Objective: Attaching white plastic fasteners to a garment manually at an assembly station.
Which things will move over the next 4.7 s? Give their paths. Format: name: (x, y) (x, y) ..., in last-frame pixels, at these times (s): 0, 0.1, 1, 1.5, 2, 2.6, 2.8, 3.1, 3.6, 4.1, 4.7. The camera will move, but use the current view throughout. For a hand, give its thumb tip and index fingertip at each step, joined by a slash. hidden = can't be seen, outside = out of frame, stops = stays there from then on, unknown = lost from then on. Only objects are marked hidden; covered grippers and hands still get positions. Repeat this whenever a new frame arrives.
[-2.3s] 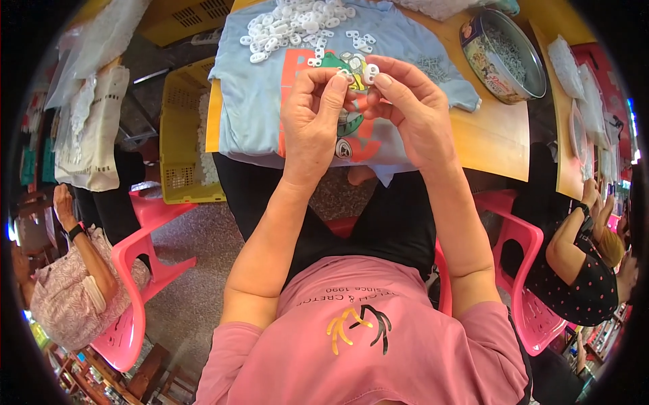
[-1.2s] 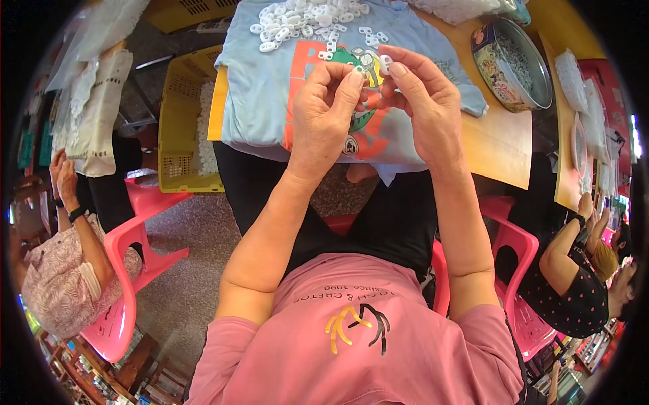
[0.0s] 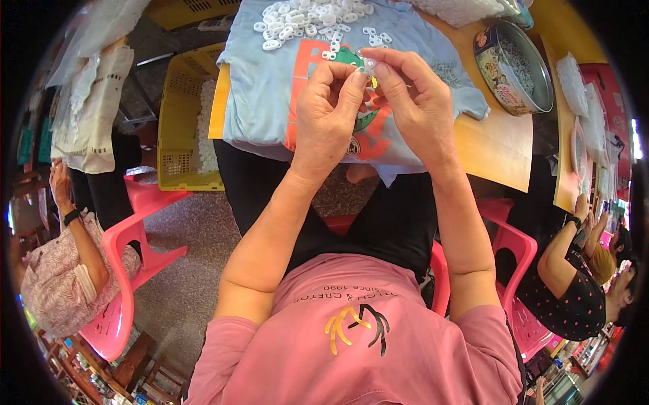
white oval plastic fastener: (370, 66) (369, 65) (365, 73) (364, 72) (340, 80) (342, 87) (344, 88) (335, 50) hidden hidden hidden
left hand: (362, 77)/(363, 78) (362, 76)/(362, 78) (361, 79)/(361, 83) (344, 70)/(354, 73) (330, 84)/(363, 55) (335, 93)/(361, 65) (341, 95)/(362, 69) (314, 56)/(347, 40) (215, 307)/(273, 293) unknown
right hand: (382, 69)/(370, 54) (382, 68)/(368, 54) (375, 75)/(364, 61) (379, 69)/(362, 57) (355, 82)/(337, 75) (359, 85)/(339, 83) (359, 87)/(339, 87) (348, 39)/(336, 36) outside (346, 48)/(341, 39) (340, 51)/(329, 37)

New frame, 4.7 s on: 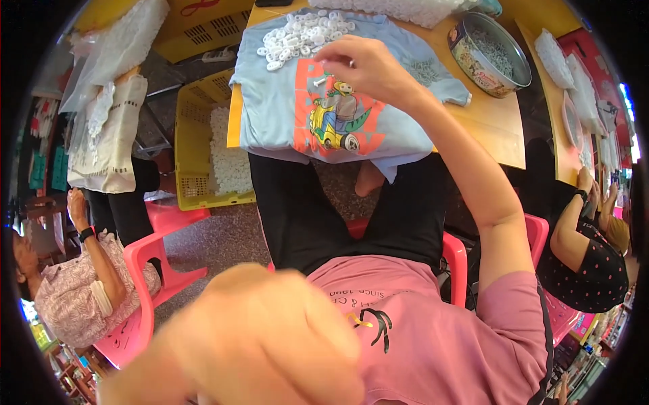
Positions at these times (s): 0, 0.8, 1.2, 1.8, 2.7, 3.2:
white oval plastic fastener: (317, 62) (373, 84) (382, 91) (365, 94) stops
right hand: (332, 66)/(322, 56) (386, 89)/(377, 88) (393, 91)/(383, 95) (434, 96)/(433, 91) (423, 103)/(423, 95) (412, 96)/(412, 90)

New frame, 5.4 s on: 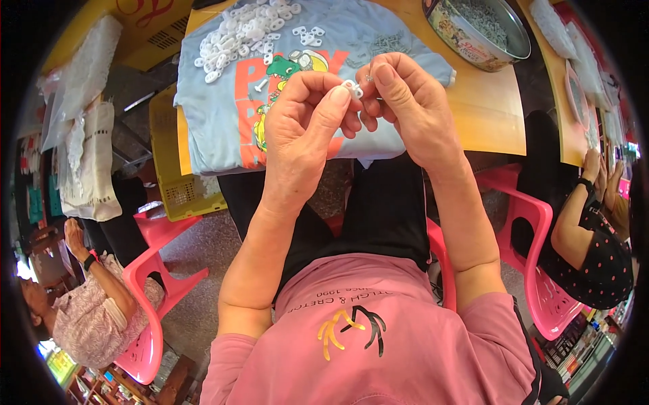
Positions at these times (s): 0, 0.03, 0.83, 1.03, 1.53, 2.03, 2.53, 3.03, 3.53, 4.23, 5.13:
white oval plastic fastener: (352, 88) (351, 89) (362, 89) (366, 92) (368, 96) (343, 97) (336, 93) hidden hidden hidden (333, 93)
small metal wire ring: (368, 79) (367, 79) hidden hidden hidden (376, 82) (376, 82) (372, 82) (376, 85) (390, 77) (386, 91)
left hand: (341, 89)/(346, 89) (341, 89)/(346, 90) (354, 95)/(354, 88) (360, 98)/(359, 90) (358, 101)/(359, 94) (341, 100)/(332, 98) (365, 99)/(355, 86) (365, 96)/(360, 88) (372, 94)/(368, 85) (362, 79)/(355, 79) (332, 99)/(327, 86)
right hand: (383, 67)/(367, 81) (382, 67)/(367, 82) (376, 61)/(363, 82) (373, 64)/(365, 89) (373, 71)/(366, 90) (389, 69)/(372, 79) (386, 69)/(373, 74) (396, 75)/(374, 76) (388, 84)/(378, 86) (398, 84)/(396, 82) (394, 93)/(395, 90)

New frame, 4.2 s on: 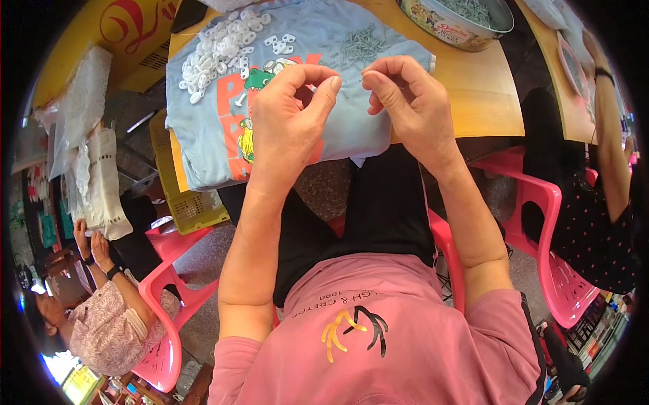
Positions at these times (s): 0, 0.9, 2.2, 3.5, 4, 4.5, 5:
small metal wire ring: (362, 73) (361, 88) (323, 98) (321, 101) (319, 102) (316, 101) (313, 100)
left hand: (334, 80)/(328, 80) (311, 104)/(303, 92) (310, 105)/(309, 101) (312, 105)/(308, 102) (311, 108)/(306, 104) (311, 109)/(307, 105) (296, 105)/(298, 97)
right hand: (370, 80)/(370, 77) (369, 89)/(370, 85) (330, 87)/(326, 91) (330, 88)/(327, 91) (326, 90)/(320, 93) (316, 99)/(318, 98) (323, 102)/(317, 95)

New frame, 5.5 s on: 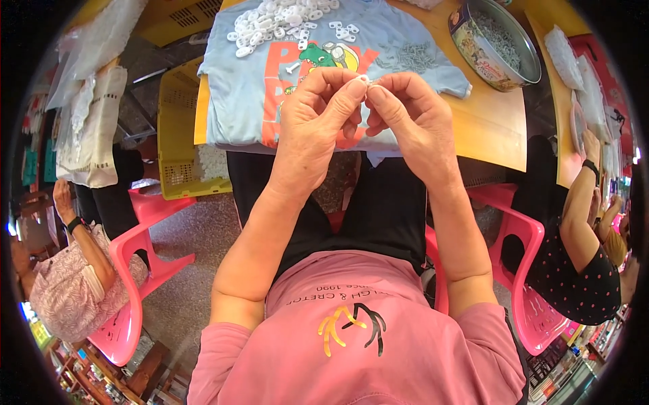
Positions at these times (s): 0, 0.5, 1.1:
white oval plastic fastener: (364, 80) (367, 92) (370, 95)
left hand: (360, 84)/(360, 83) (365, 91)/(362, 103) (364, 94)/(366, 103)
right hand: (378, 91)/(372, 89) (383, 96)/(383, 88) (380, 92)/(389, 98)

